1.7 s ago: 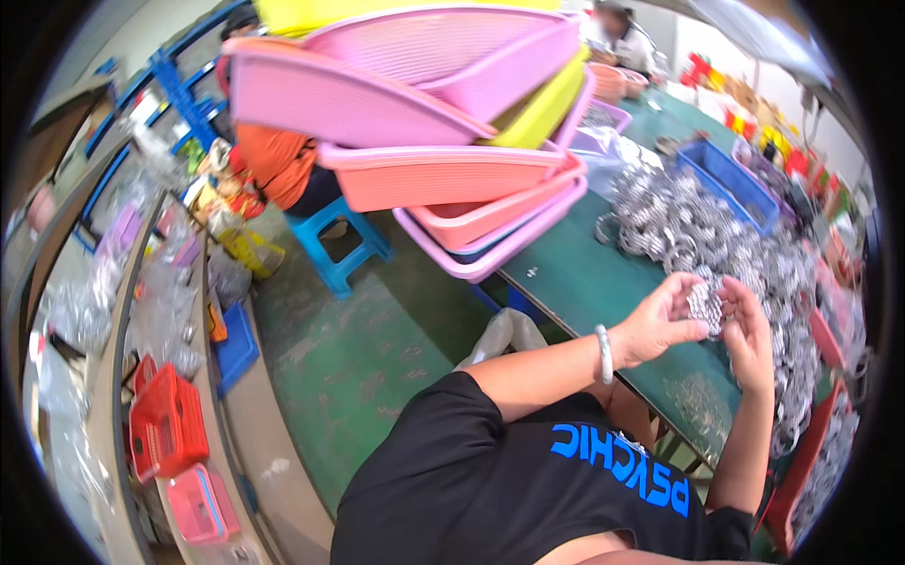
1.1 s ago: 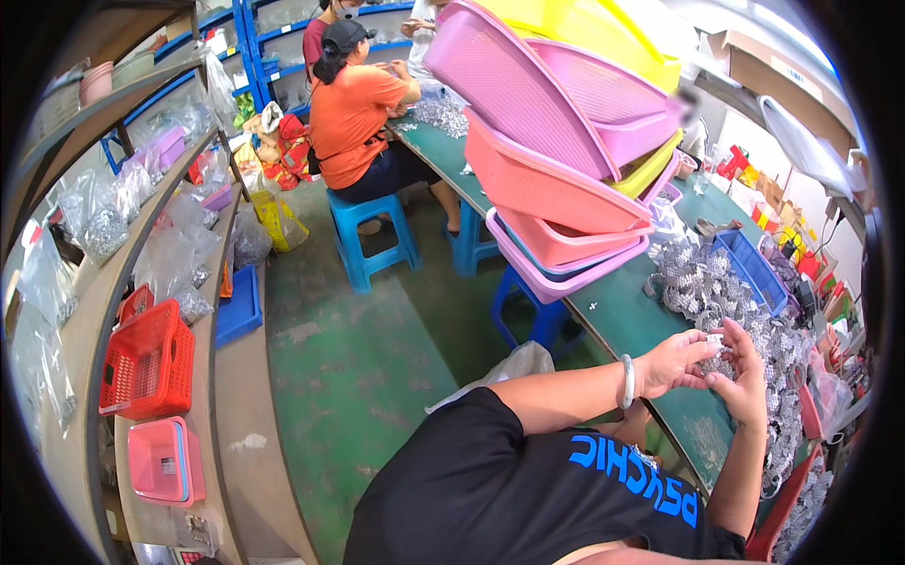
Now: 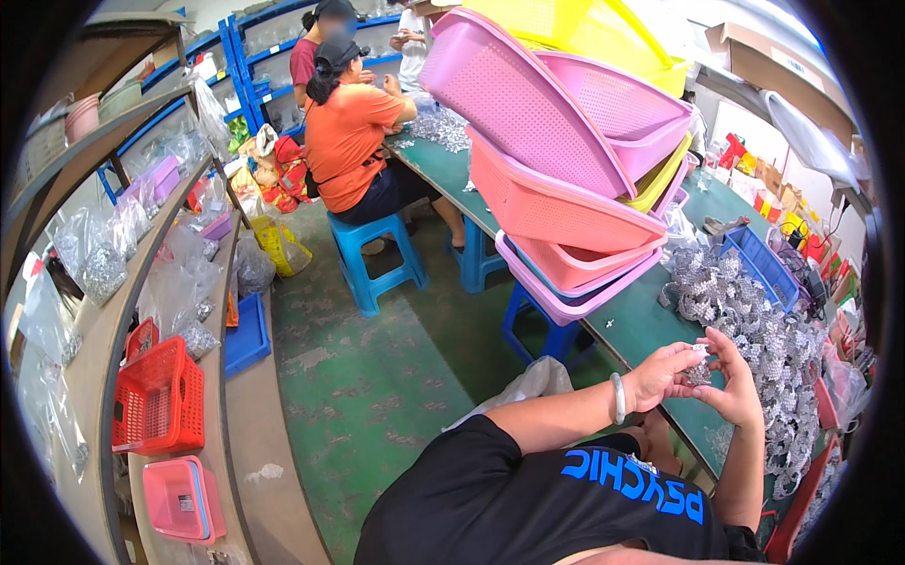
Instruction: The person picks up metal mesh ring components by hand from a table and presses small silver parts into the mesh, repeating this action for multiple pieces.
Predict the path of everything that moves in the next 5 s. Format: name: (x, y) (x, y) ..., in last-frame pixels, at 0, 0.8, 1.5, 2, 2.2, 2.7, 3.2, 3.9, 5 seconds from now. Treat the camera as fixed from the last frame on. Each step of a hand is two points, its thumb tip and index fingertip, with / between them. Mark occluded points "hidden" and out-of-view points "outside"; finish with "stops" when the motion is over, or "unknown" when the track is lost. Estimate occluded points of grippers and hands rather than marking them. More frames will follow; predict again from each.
silver metal mesh cuff: (697, 367) (698, 371) (704, 372) (708, 375) (705, 372) (705, 372) (714, 380) (707, 387) (708, 392)
left hand: (697, 351)/(704, 353) (699, 355)/(707, 357) (702, 349)/(713, 361) (703, 345)/(716, 373) (699, 340)/(713, 372) (695, 346)/(710, 380) (706, 354)/(720, 387) (700, 361)/(714, 394) (703, 367)/(714, 400)
right hand: (696, 396)/(710, 330) (695, 404)/(711, 338) (701, 400)/(715, 339) (703, 408)/(722, 343) (703, 404)/(722, 340) (704, 402)/(724, 340) (711, 415)/(732, 348) (703, 421)/(725, 354) (703, 422)/(725, 362)

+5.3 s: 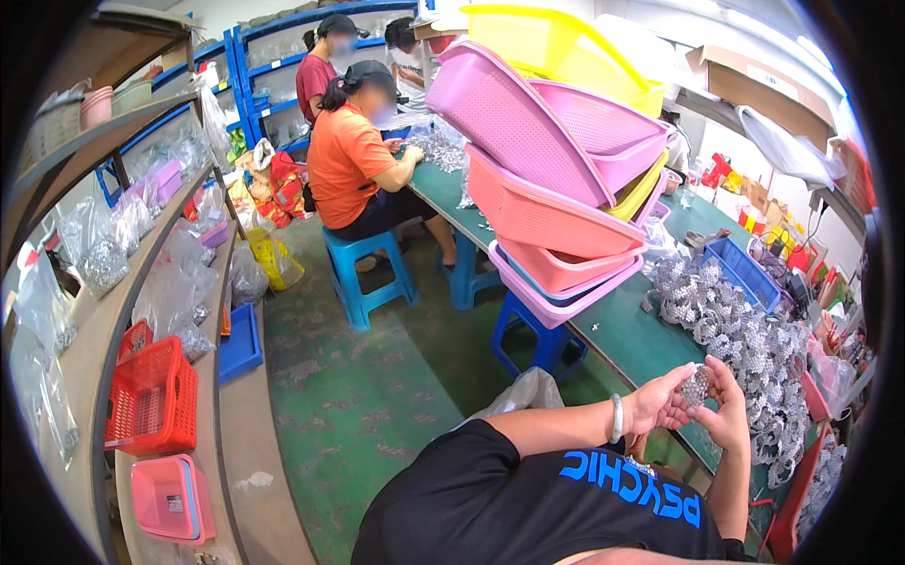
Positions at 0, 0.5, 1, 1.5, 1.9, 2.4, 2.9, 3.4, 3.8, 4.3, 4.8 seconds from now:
silver metal mesh cuff: (694, 387) (700, 388) (708, 395) (707, 389) (717, 385) (714, 389) stops
left hand: (688, 363)/(701, 393) (692, 366)/(703, 397) (701, 373)/(715, 401) (699, 364)/(712, 389) (706, 355)/(718, 386) (701, 363)/(718, 399) (695, 362)/(715, 395) (697, 372)/(707, 387) (698, 369)/(709, 386) (702, 376)/(709, 391) (702, 382)/(705, 389)

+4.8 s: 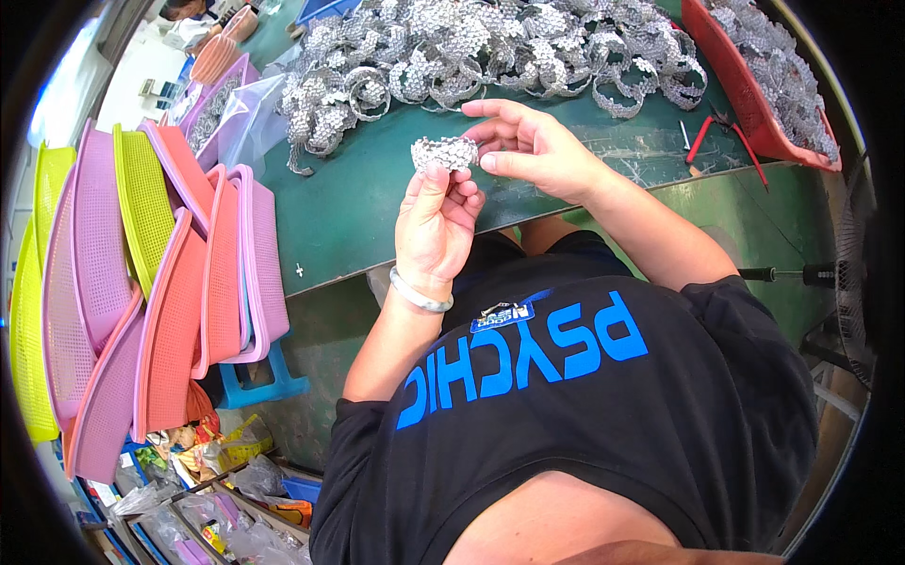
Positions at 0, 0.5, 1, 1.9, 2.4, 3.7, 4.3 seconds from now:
silver metal mesh cuff: (444, 154) (436, 156) (438, 162) (441, 163) (440, 164) (451, 163) (468, 158)
left hand: (428, 165)/(444, 157) (456, 169)/(459, 170) (476, 178)/(469, 168) (470, 177)/(414, 139) (479, 176)/(413, 139) (483, 182)/(411, 137) (485, 183)/(430, 134)
right hand: (484, 162)/(464, 112) (478, 155)/(457, 102) (465, 163)/(439, 112) (481, 148)/(460, 94) (475, 163)/(455, 111) (466, 186)/(445, 108) (486, 186)/(464, 101)

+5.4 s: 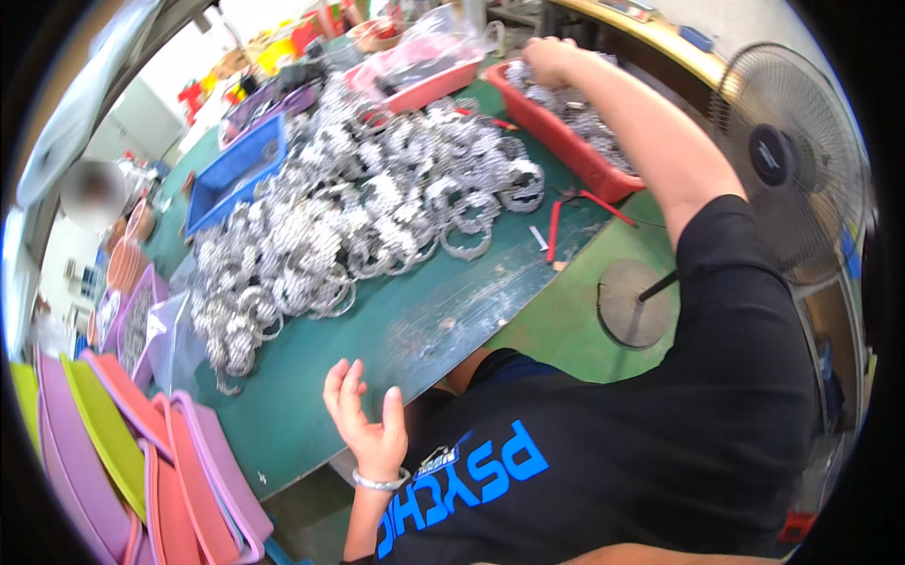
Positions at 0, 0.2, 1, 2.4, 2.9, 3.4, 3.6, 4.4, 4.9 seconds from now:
silver metal mesh cuff: hidden hidden hidden hidden (338, 111) (324, 132) (315, 156) (350, 300) (350, 323)
left hand: (389, 392)/(359, 365) (390, 390)/(361, 363) (368, 395)/(345, 373) (372, 384)/(355, 363) (371, 384)/(358, 363) (336, 328)/(307, 298) (324, 283)/(287, 250) (296, 313)/(325, 297) (306, 298)/(337, 298)
right hand: (542, 73)/(526, 59) (520, 69)/(502, 50) (343, 134)/(341, 117) (365, 107)/(365, 98) (342, 109)/(333, 85) (323, 118)/(309, 88) (311, 121)/(297, 91) (352, 259)/(331, 249) (363, 296)/(347, 293)

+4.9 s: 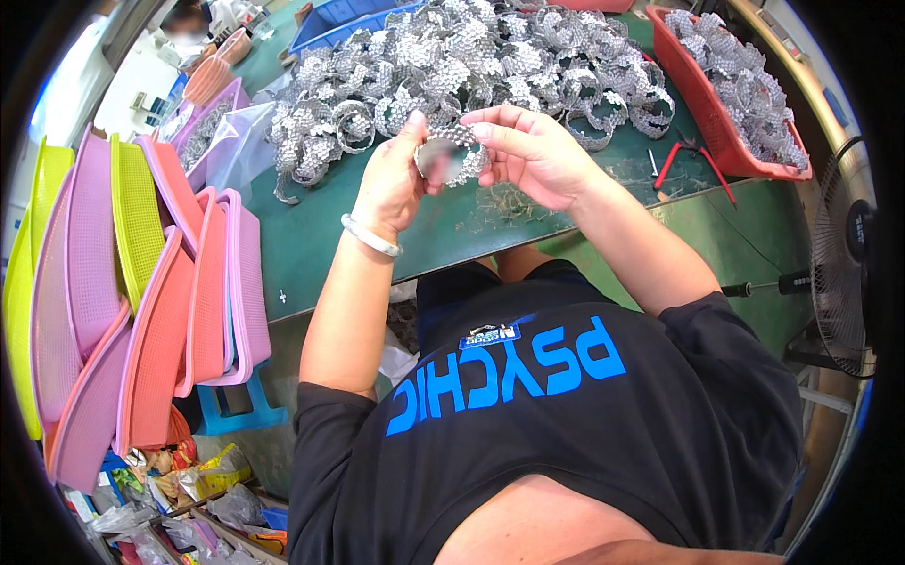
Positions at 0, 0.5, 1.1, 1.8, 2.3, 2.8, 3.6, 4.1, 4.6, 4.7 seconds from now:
silver metal mesh cuff: (452, 154) (447, 153) (450, 152) (434, 148) (428, 147) (430, 150) (734, 44) hidden hidden hidden
silver metal mesh cuff: hidden hidden hidden hidden hidden hidden hidden hidden (463, 40) (461, 11)
left hand: (414, 117)/(444, 132) (453, 173)/(417, 139) (472, 175)/(418, 135) (438, 168)/(389, 138) (406, 167)/(387, 141) (412, 176)/(391, 142) (470, 210)/(465, 167) (460, 216)/(454, 180) (444, 224)/(438, 194) (442, 225)/(438, 194)
right hand: (482, 126)/(463, 122) (477, 127)/(463, 128) (481, 130)/(452, 136) (482, 126)/(462, 128) (479, 144)/(462, 129) (471, 162)/(462, 127) (736, 54)/(754, 32) (656, 34)/(656, 9) (491, 43)/(472, 29) (493, 24)/(479, 3)

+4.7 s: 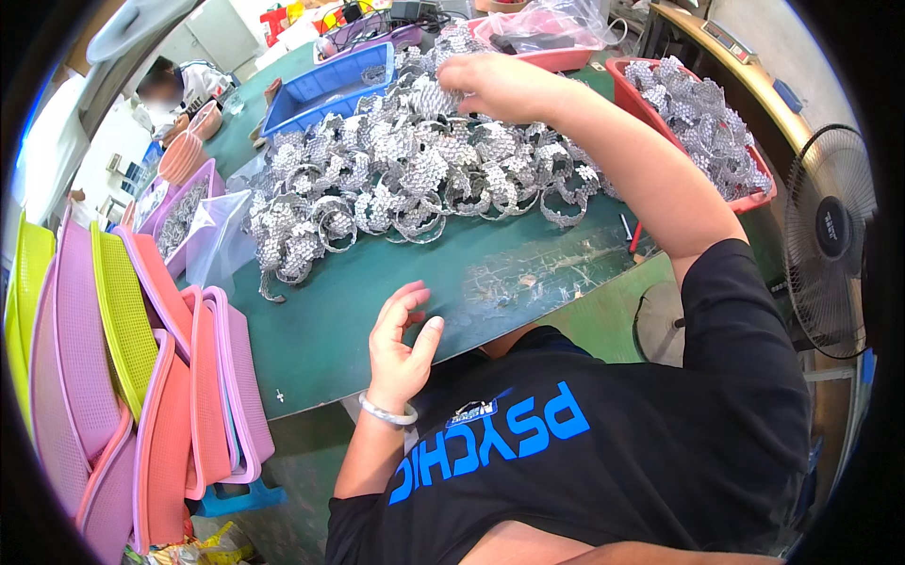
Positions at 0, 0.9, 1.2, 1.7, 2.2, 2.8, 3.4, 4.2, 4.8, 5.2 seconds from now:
silver metal mesh cuff: (431, 97) (413, 247) (413, 247) (414, 250) (415, 249) (416, 246) (420, 240) (424, 237) (421, 254) (417, 261)
left hand: (432, 322)/(425, 291) (425, 264)/(429, 246) (408, 270)/(416, 253) (410, 276)/(418, 260) (407, 273)/(417, 258) (407, 274)/(415, 257) (409, 275)/(418, 249) (418, 278)/(414, 248) (426, 287)/(415, 249) (420, 289)/(414, 254)
right hand: (464, 109)/(449, 87) (453, 260)/(424, 237) (458, 265)/(427, 204) (449, 268)/(408, 215) (448, 265)/(409, 218) (446, 267)/(412, 211) (449, 266)/(421, 194) (460, 257)/(433, 195) (457, 264)/(427, 236) (460, 274)/(423, 254)

